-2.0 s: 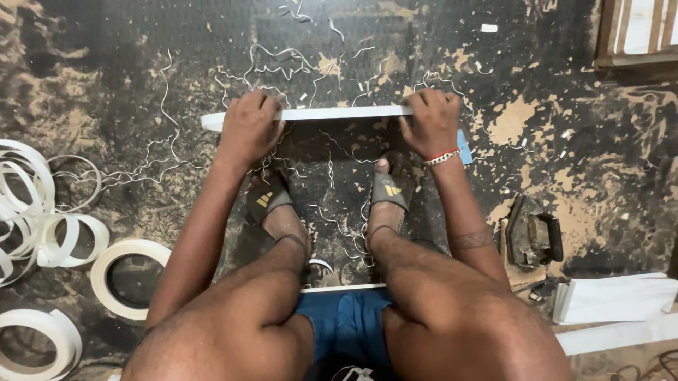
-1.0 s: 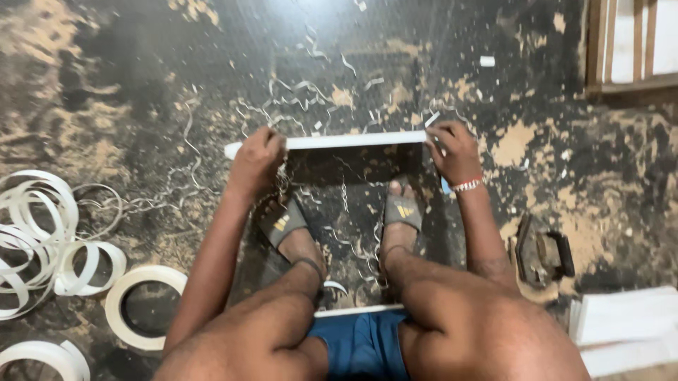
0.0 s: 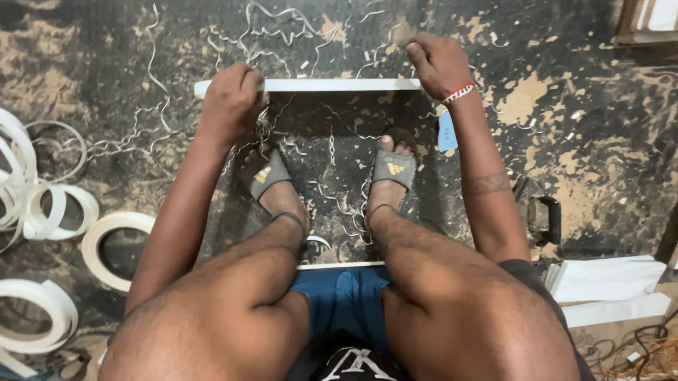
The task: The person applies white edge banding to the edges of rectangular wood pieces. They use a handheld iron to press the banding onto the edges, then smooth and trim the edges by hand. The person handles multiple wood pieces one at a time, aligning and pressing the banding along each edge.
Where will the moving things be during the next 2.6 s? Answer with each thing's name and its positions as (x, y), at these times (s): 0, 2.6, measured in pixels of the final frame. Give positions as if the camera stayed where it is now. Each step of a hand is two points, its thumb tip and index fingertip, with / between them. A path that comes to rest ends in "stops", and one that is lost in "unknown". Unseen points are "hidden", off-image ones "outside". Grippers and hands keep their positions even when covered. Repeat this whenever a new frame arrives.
left hand: (276, 76)/(271, 67) (382, 86)/(385, 49)
right hand: (392, 33)/(395, 35) (276, 85)/outside

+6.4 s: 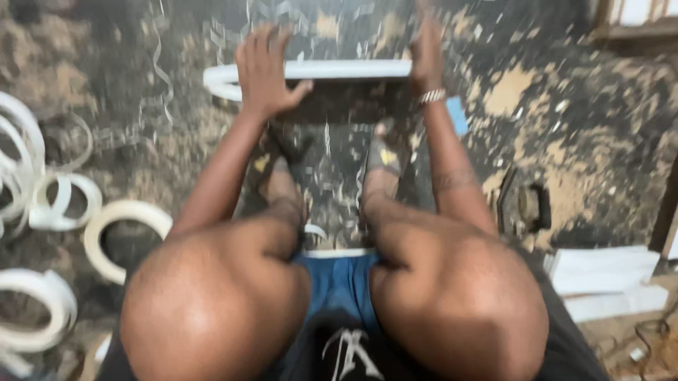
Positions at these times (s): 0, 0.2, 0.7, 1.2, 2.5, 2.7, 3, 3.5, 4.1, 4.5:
marble-patterned wood panel with white edge banding: (339, 71) (323, 73) (325, 49) (362, 65) (357, 60) (357, 61) (369, 58) (387, 61) (376, 67) (380, 61)
metal iron with black handle: (523, 203) (523, 203) (523, 203) (523, 203) (523, 203) (523, 203) (523, 203) (523, 203) (517, 202) (510, 197)
left hand: (331, 75)/outside (286, 71)/(279, 36) (330, 56)/(312, 27) (351, 65)/(341, 36) (315, 58)/(315, 41) (310, 64)/(311, 46) (357, 62)/(361, 43) (376, 74)/(383, 61) (366, 69)/(370, 62) (370, 77)/(387, 66)
right hand: (401, 13)/outside (361, 75)/(374, 8) (378, 78)/(378, 52) (375, 82)/(380, 71) (413, 64)/(436, 56) (412, 64)/(429, 57) (410, 62)/(424, 54) (400, 74)/(407, 58) (532, 152)/(536, 167) (539, 164)/(521, 168)

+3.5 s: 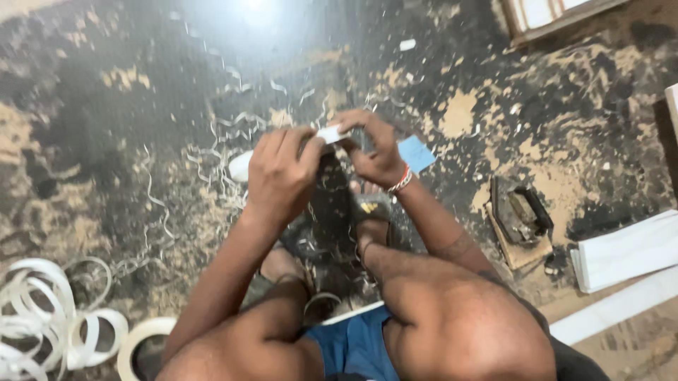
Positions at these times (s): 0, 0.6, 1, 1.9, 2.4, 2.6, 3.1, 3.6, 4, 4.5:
marble-patterned wood panel with white edge banding: (323, 138) (320, 148) (313, 143) (305, 150) (289, 158) (281, 160) (274, 166) stops
metal iron with black handle: (518, 214) (511, 209) (502, 206) (329, 143) (303, 155) (293, 158) (263, 168) (258, 164) (240, 177) (230, 177)
left hand: (314, 153)/(316, 142) (307, 150)/(307, 145) (315, 154)/(323, 142) (305, 151)/(300, 150) (269, 164)/(274, 161) (263, 165)/(268, 161) (264, 165)/(267, 167) (269, 159)/(270, 164) (274, 163)/(271, 159) (279, 151)/(273, 148)
right hand: (344, 140)/(341, 129) (507, 157)/(519, 169) (517, 166)/(505, 174) (392, 82)/(370, 80) (357, 89)/(341, 87) (349, 88)/(333, 88) (322, 95)/(308, 93) (313, 93)/(323, 80) (299, 100)/(304, 62) (293, 100)/(298, 68)

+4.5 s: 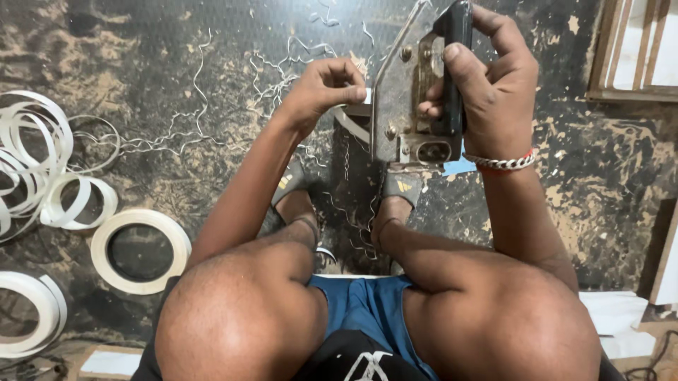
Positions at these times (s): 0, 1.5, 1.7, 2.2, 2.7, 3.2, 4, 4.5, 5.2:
marble-patterned wood panel with white edge banding: (364, 102) (351, 105) (351, 105) (367, 97) (390, 101) (397, 108) (430, 101) (438, 103) (438, 102)
metal iron with black handle: (417, 89) (406, 91) (409, 87) (422, 89) (466, 94) (454, 100) (517, 145) (512, 243) (546, 245)
curled white edge banding offcut: (350, 124) (195, 166) (207, 178) stops
left hand: (367, 95)/(361, 89) (232, 125)/(233, 124) (207, 123)/(186, 88) (351, 102)/(360, 89) (364, 106)/(365, 94) (364, 103)/(354, 99) (352, 99)/(343, 97) (354, 94)/(357, 88) (370, 115)/(368, 102)
right hand: (452, 46)/(461, 17) (450, 40)/(463, 7) (448, 44)/(461, 2) (458, 41)/(469, 8) (511, 40)/(516, 13) (491, 52)/(498, 20) (578, 126)/(570, 118) (547, 208)/(544, 231) (419, 115)/(431, 95)

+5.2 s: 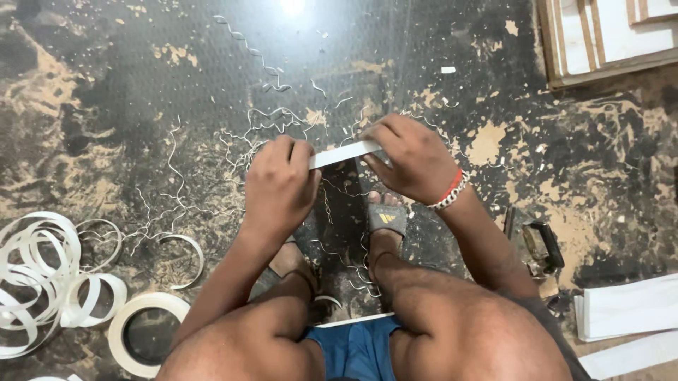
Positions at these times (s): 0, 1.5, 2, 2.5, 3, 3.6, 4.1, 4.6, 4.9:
marble-patterned wood panel with white edge banding: (339, 156) (313, 157) (330, 143) (336, 138) (326, 156) (332, 144) (327, 144) (346, 141) (344, 147)
left hand: (316, 167)/(308, 158) (342, 151)/(324, 140) (343, 151)/(335, 122) (333, 140)/(301, 102) (327, 137)/(308, 120) (418, 148)/(394, 102) (415, 140)/(386, 86) (379, 145)/(342, 94) (344, 120)/(334, 78)
right hand: (361, 156)/(363, 137) (307, 129)/(327, 102) (232, 166)/(280, 122) (252, 171)/(252, 80) (314, 138)/(310, 59) (352, 139)/(351, 119) (350, 140)/(350, 110) (357, 139)/(357, 129) (341, 143)/(347, 126)

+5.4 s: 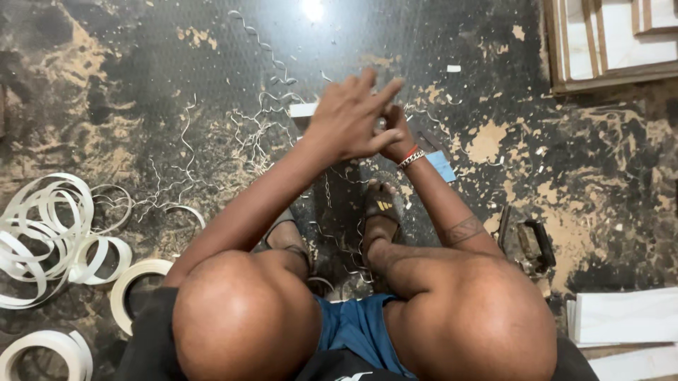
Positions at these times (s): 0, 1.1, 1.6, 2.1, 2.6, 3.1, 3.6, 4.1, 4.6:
marble-patterned wood panel with white edge banding: (323, 116) (341, 120) (368, 141) (365, 146) (360, 145) (355, 148) (349, 148) (356, 150) (366, 149)
dark flat trimming blade: (429, 142) (429, 142) (421, 135) (413, 129) (411, 132) (429, 181) (408, 205) (408, 198) (410, 190)
left hand: (399, 135)/(393, 82) (363, 114)/(338, 72) (365, 106)/(371, 55) (363, 94)/(383, 77) (355, 93)/(379, 74) (349, 94)/(367, 74) (338, 94)/(345, 73) (349, 98)/(353, 83) (368, 101)/(371, 87)
right hand: (352, 124)/(354, 98) (347, 126)/(351, 114) (375, 126)/(378, 108) (403, 114)/(412, 101) (405, 124)/(414, 108) (425, 160)/(423, 144) (390, 196)/(389, 188) (388, 194)/(391, 189) (391, 184)/(395, 180)

